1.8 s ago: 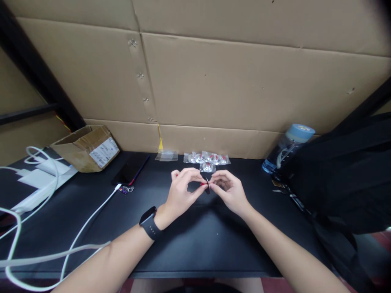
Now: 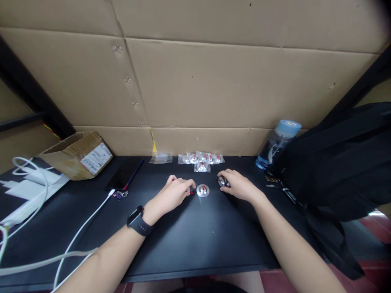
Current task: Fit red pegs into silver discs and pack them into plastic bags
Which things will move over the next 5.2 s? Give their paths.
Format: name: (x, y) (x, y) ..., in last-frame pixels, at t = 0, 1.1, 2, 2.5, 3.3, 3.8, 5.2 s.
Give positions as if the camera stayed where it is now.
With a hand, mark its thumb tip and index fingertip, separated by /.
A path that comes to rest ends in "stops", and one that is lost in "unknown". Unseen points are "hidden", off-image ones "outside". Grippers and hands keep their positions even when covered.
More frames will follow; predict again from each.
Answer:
silver disc: (203, 190) (203, 190) (203, 190) (203, 190) (203, 190) (203, 190) (198, 183)
silver disc: (222, 181) (204, 182) (199, 182) stops
red peg: (203, 189) (203, 189) (203, 189) hidden hidden hidden (195, 182)
red peg: (192, 193) (194, 176) (196, 180) (195, 185) (197, 184) (198, 186) (203, 181)
left hand: (189, 190)/(194, 190) (192, 177)/(193, 170) (197, 182)/(194, 172) (195, 183)/(199, 181) (195, 182)/(196, 182) (194, 183)/(195, 181) (196, 183)/(194, 174)
right hand: (223, 188)/(218, 178) (206, 189)/(203, 178) (200, 194)/(204, 181) (201, 192)/(204, 178) (202, 189)/(202, 182) (202, 185)/(201, 184) (202, 184)/(202, 183)

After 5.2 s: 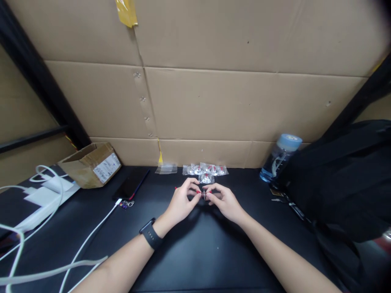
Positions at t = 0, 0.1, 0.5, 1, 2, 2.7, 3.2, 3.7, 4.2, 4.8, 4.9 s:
silver disc: (203, 195) (204, 195) (203, 196) (204, 197) (208, 192) (211, 190) (217, 185) (217, 187) (220, 203) (217, 203) (215, 201)
silver disc: (205, 195) (206, 195) (205, 196) (205, 197) (209, 192) (212, 190) (218, 185) (217, 187) (221, 203) (218, 203) (216, 201)
red peg: (208, 192) (209, 191) (209, 194) (210, 196) (214, 193) (217, 190) (223, 185) (222, 188) (226, 203) (222, 204) (220, 202)
clear plastic bag: (167, 168) (167, 168) (167, 168) (167, 168) (167, 168) (182, 168) (202, 194) (205, 193) (209, 197) stops
left hand: (201, 194)/(200, 185) (202, 194)/(199, 185) (202, 194)/(198, 185) (198, 197)/(199, 186) (181, 181)/(179, 177) (183, 181)/(187, 172) (201, 206)/(205, 209) (201, 205)/(204, 205) (204, 211)/(211, 208) (205, 222)/(214, 213) (204, 223)/(214, 213)
right hand: (207, 195)/(207, 194) (207, 195)/(207, 194) (207, 194)/(202, 187) (204, 204)/(201, 193) (211, 201)/(206, 187) (214, 198)/(209, 185) (219, 192)/(215, 180) (219, 195)/(214, 182) (222, 211)/(214, 201) (217, 210)/(214, 199) (217, 207)/(212, 197)

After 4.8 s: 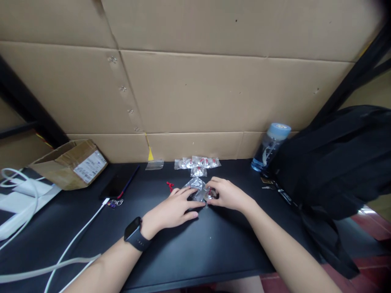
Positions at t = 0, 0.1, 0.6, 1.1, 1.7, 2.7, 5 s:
silver disc: (209, 195) (207, 193) (202, 190) (198, 184) (198, 184) (198, 189) (183, 172)
silver disc: (210, 195) (208, 193) (203, 190) (198, 184) (199, 185) (199, 190) hidden
red peg: (214, 195) (212, 193) (206, 188) (203, 187) (199, 184) hidden (184, 170)
clear plastic bag: (199, 191) (198, 191) (198, 192) (199, 194) (198, 188) (198, 190) (181, 172)
left hand: (197, 215)/(206, 205) (197, 215)/(206, 205) (196, 219)/(207, 205) (196, 222)/(204, 209) (193, 215)/(198, 187) (193, 196)/(196, 181) unknown
right hand: (209, 202)/(206, 192) (209, 199)/(204, 189) (207, 193)/(201, 187) (201, 187)/(200, 185) (204, 210)/(201, 195) (201, 194)/(199, 190) (220, 194)/(217, 185)

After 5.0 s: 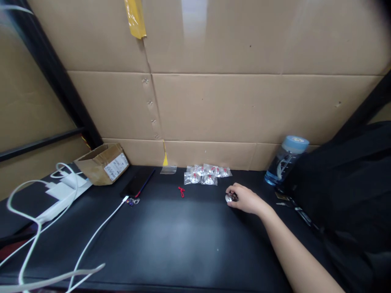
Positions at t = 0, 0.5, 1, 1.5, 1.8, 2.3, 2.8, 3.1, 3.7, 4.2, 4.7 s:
silver disc: (230, 197) (231, 197) (229, 197) (229, 196) (228, 195) (226, 192) (224, 191) (220, 191) (205, 192) (204, 193) (205, 197)
red peg: (181, 190) (181, 190) (181, 190) (181, 190) (181, 190) (180, 190) (179, 188) (187, 182) (202, 191) (202, 193) (208, 198)
right hand: (230, 204)/(226, 195) (231, 204)/(227, 196) (230, 204)/(226, 195) (231, 203)/(226, 195) (230, 201)/(226, 193) (228, 199)/(224, 191) (225, 197)/(221, 190) (223, 198)/(218, 189) (208, 201)/(208, 186) (206, 200)/(207, 192) (212, 194)/(212, 199)

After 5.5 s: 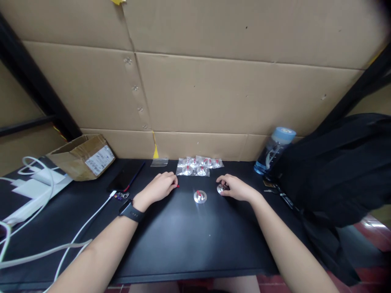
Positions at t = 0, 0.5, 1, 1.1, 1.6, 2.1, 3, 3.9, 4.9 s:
silver disc: (200, 196) (200, 196) (200, 196) (200, 196) (200, 196) (200, 196) (197, 194) (195, 189) (201, 184)
silver disc: (221, 189) (219, 194) (200, 185) (198, 185) (197, 185) (199, 187) (200, 191) (197, 189) (203, 184)
red peg: (199, 195) (199, 195) (199, 195) (199, 195) hidden hidden (195, 191) (192, 184) (196, 182)
red peg: (177, 186) (181, 183) (193, 182) (194, 183) (192, 184) (195, 187) (198, 190) (200, 185) (206, 185)
left hand: (177, 184)/(175, 187) (183, 183)/(182, 184) (193, 182)/(194, 183) (196, 184)/(197, 185) (196, 186)/(198, 186) (196, 187)/(198, 188) (200, 191)/(200, 192) (195, 186)/(196, 185) (166, 172)/(164, 164)
right hand: (222, 194)/(217, 184) (225, 204)/(211, 191) (203, 194)/(199, 179) (201, 194)/(199, 178) (200, 196)/(199, 183) (203, 186)/(201, 190) (203, 187)/(203, 193) (199, 188)/(200, 187) (200, 193)/(199, 179)

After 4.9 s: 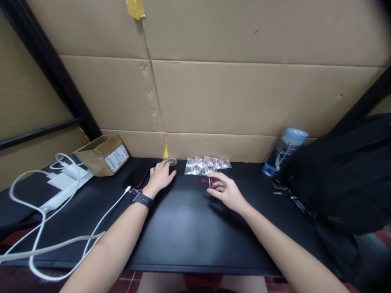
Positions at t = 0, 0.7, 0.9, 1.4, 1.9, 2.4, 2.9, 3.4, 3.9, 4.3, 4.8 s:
silver disc: (210, 183) (210, 185) (213, 189) (215, 193) (219, 195) (218, 196) (214, 189) (211, 182) (212, 185) (211, 184) (210, 186)
silver disc: (211, 183) (211, 185) (214, 189) (217, 193) (220, 195) (219, 196) (215, 189) (212, 183) (213, 186) (211, 185) (210, 187)
red peg: (214, 184) (214, 185) (216, 188) (218, 190) (224, 194) (223, 196) (217, 188) (214, 180) (214, 184) stops
clear plastic bag: (170, 162) (199, 186) (205, 191) (211, 196) (211, 186) (211, 186) (210, 187) (211, 189) (213, 191) (212, 190) (210, 186)
left hand: (175, 170)/(174, 163) (195, 202)/(196, 202) (197, 212)/(205, 204) (193, 212)/(207, 209) (202, 205)/(213, 199) (201, 207)/(213, 200) (202, 210)/(213, 202) (202, 208)/(209, 206) (207, 203)/(210, 193) (206, 197)/(207, 191) (201, 187)/(199, 186)
right hand: (208, 191)/(207, 177) (213, 194)/(207, 180) (215, 200)/(209, 186) (218, 201)/(213, 190) (219, 205)/(220, 198) (219, 205)/(217, 199) (216, 193)/(217, 183) (215, 186)/(214, 181) (220, 193)/(215, 193) (220, 196)/(216, 191) (217, 185)/(218, 187)

